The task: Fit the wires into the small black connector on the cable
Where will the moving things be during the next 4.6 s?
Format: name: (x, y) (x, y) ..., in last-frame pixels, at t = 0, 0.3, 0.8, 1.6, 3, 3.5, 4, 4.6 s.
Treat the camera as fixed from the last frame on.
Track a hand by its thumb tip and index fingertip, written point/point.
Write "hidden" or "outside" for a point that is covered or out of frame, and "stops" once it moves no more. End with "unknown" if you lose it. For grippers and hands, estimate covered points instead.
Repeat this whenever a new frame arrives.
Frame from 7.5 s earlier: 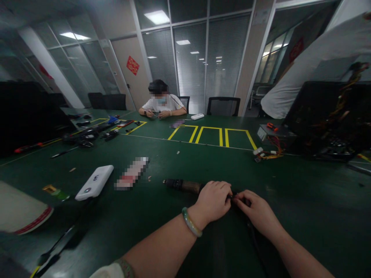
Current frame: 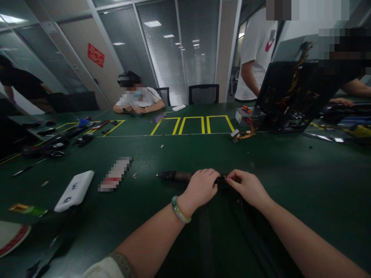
right hand: (227, 179)/(227, 182) (222, 183)/(222, 186) stops

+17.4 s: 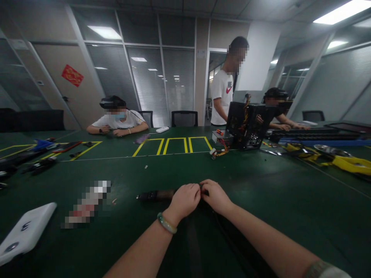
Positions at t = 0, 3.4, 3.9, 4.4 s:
black cylindrical tool with attached cable and connector: (170, 195) hidden (188, 206) (182, 196)
left hand: (199, 191)/(200, 193) (111, 172)/(117, 159) (143, 167)/(146, 150) (203, 188)/(203, 174)

